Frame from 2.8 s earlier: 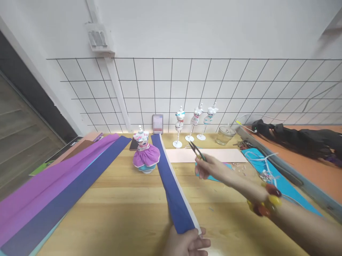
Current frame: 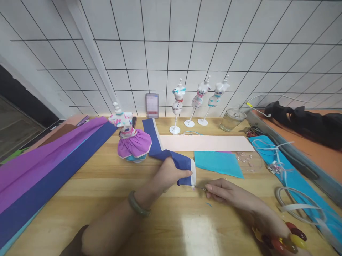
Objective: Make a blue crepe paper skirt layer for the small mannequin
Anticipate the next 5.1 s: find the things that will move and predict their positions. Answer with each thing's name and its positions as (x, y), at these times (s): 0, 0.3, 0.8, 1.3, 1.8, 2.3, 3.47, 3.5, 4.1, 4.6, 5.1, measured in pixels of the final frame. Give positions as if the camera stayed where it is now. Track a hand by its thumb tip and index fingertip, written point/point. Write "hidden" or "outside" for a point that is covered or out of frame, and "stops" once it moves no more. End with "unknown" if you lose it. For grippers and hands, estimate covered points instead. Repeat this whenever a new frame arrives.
blue crepe paper strip with white taped edge: (167, 155) (167, 155) (168, 156) (167, 154) (161, 147) (161, 145) (169, 153) (169, 153) (169, 152) (170, 155) (172, 156)
black and yellow thread snips: (202, 188) (202, 189) (201, 190) (201, 200) (201, 183) (199, 170) (216, 180) (216, 180) (216, 178) (216, 184) (212, 182)
left hand: (193, 173)/(187, 164) (193, 173)/(188, 166) (193, 174)/(188, 165) (194, 170)/(186, 162) (184, 152)/(182, 145) (180, 149)/(176, 140) (202, 174)/(195, 165) (202, 173)/(194, 165) (199, 171)/(194, 163) (199, 177)/(198, 169) (196, 179)/(197, 175)
right hand: (204, 186)/(209, 201) (204, 187)/(207, 201) (202, 187)/(206, 203) (204, 197)/(207, 210) (202, 188)/(194, 178) (203, 176)/(198, 166) (199, 180)/(200, 182) (199, 180)/(200, 183) (200, 178)/(200, 178) (203, 179)/(200, 181) (202, 179)/(200, 185)

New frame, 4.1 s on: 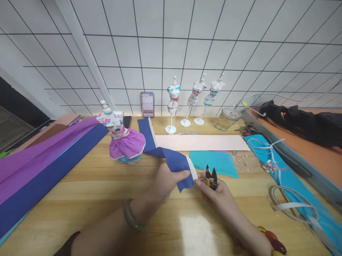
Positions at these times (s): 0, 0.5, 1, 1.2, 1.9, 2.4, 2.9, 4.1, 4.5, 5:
blue crepe paper strip with white taped edge: (163, 153) (165, 155) (167, 157) (166, 159) (164, 154) (161, 151) (167, 158) (166, 165) stops
black and yellow thread snips: (211, 178) (211, 184) (207, 183) (214, 178) (211, 176) (204, 175) (212, 169) (208, 170) (213, 172) (214, 173)
left hand: (193, 172)/(188, 164) (193, 178)/(192, 170) (191, 180)/(191, 176) (192, 179)/(190, 169) (194, 173)/(189, 164) (184, 158)/(177, 153) (216, 243)/(192, 245) (195, 174)/(191, 184) (197, 182)/(197, 190) (197, 182)/(193, 191)
right hand: (194, 179)/(195, 179) (197, 180)/(194, 182) (197, 180)/(195, 186) (201, 175)/(203, 183) (194, 179)/(197, 181) (202, 169)/(195, 176) (207, 170)/(202, 171) (200, 173)/(197, 176) (199, 176)/(201, 175) (200, 179)/(203, 179)

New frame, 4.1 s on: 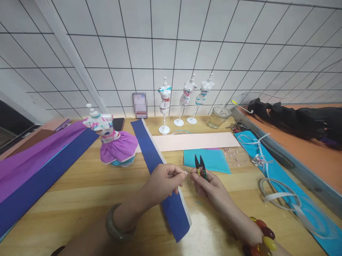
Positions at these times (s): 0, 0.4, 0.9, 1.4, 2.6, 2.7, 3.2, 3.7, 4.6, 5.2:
black and yellow thread snips: (201, 169) (205, 170) (206, 172) (235, 155) (263, 158) (262, 157) (274, 160) (217, 194) (223, 188) (229, 192)
tangled wad of white tape backing scraps: (258, 161) (258, 161) (258, 161) (258, 161) (256, 159) (255, 158) (257, 160) (202, 188) (194, 187) (195, 189)
left hand: (188, 173)/(184, 184) (191, 181)/(191, 189) (191, 182)/(187, 190) (188, 177)/(185, 175) (191, 180)/(189, 180) (191, 180)/(189, 180) (190, 181)/(189, 181) (205, 189)/(208, 186) (196, 189)/(201, 193) (196, 186)/(201, 187)
right hand: (193, 172)/(191, 175) (192, 175)/(195, 174) (193, 178)/(196, 178) (220, 160)/(225, 160) (256, 160)/(259, 158) (255, 160)/(257, 158) (256, 160)/(263, 160) (200, 193)/(203, 191) (201, 191)/(202, 186) (207, 196)/(206, 187)

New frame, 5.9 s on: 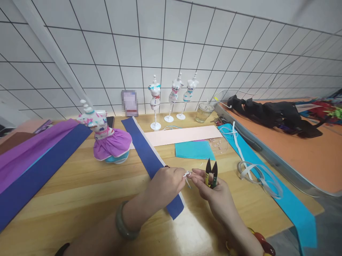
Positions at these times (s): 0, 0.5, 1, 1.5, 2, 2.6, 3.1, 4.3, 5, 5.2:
blue crepe paper strip with white taped edge: (152, 161) (152, 161) (152, 161) (152, 161) (152, 161) (152, 161) (152, 161) (150, 168) (163, 160) (171, 161)
black and yellow thread snips: (212, 174) (213, 175) (208, 174) (212, 174) (209, 174) (248, 137) (258, 134) (176, 172) (193, 151) (199, 150)
tangled wad of white tape backing scraps: (187, 176) (183, 171) (191, 175) (192, 180) (190, 175) (237, 135) (229, 139) stops
left hand: (182, 177)/(183, 181) (182, 170)/(184, 174) (192, 174)/(189, 173) (198, 183)/(190, 179) (193, 174)/(190, 178) (188, 179)/(188, 177) (181, 165)/(170, 175) (158, 183)/(154, 183) (193, 216)/(170, 224) (191, 195)/(195, 205)
right hand: (192, 177)/(190, 174) (199, 179)/(196, 175) (192, 180)/(190, 176) (194, 178)/(194, 186) (193, 177)/(191, 179) (236, 137)/(240, 139) (246, 137)/(246, 137) (173, 181)/(175, 180) (182, 161)/(188, 159) (188, 159)/(193, 157)

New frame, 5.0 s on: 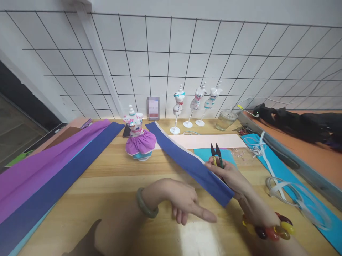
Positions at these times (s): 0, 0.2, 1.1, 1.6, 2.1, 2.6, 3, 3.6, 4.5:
blue crepe paper strip with white taped edge: (187, 161) (195, 162) (175, 145) (176, 145) (170, 139) (170, 141) stops
black and yellow thread snips: (216, 156) (223, 155) (211, 155) (211, 158) (201, 166) (202, 171) (202, 172) (199, 168) (199, 167)
left hand: (218, 217)/(194, 221) (218, 195)/(219, 209) (190, 152)/(188, 146) (193, 156)/(188, 148) (184, 144)/(181, 140) (188, 150)/(183, 143) (190, 152)/(184, 144) (191, 152)/(185, 145) (192, 151)/(186, 146)
right hand: (206, 164)/(210, 163) (212, 163)/(216, 162) (198, 161)/(206, 164) (198, 162)/(206, 165) (202, 159)/(195, 170) (199, 162)/(195, 173) (199, 163)/(195, 174) (199, 163)/(196, 175) (197, 163)/(198, 174)

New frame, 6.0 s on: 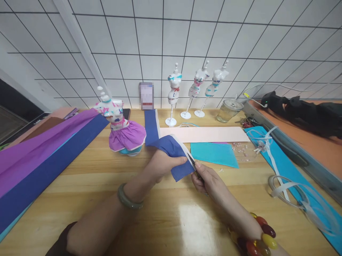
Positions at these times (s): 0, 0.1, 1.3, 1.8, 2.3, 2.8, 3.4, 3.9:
blue crepe paper strip with white taped edge: (164, 142) (164, 142) (166, 144) (167, 145) (167, 145) (167, 145) stops

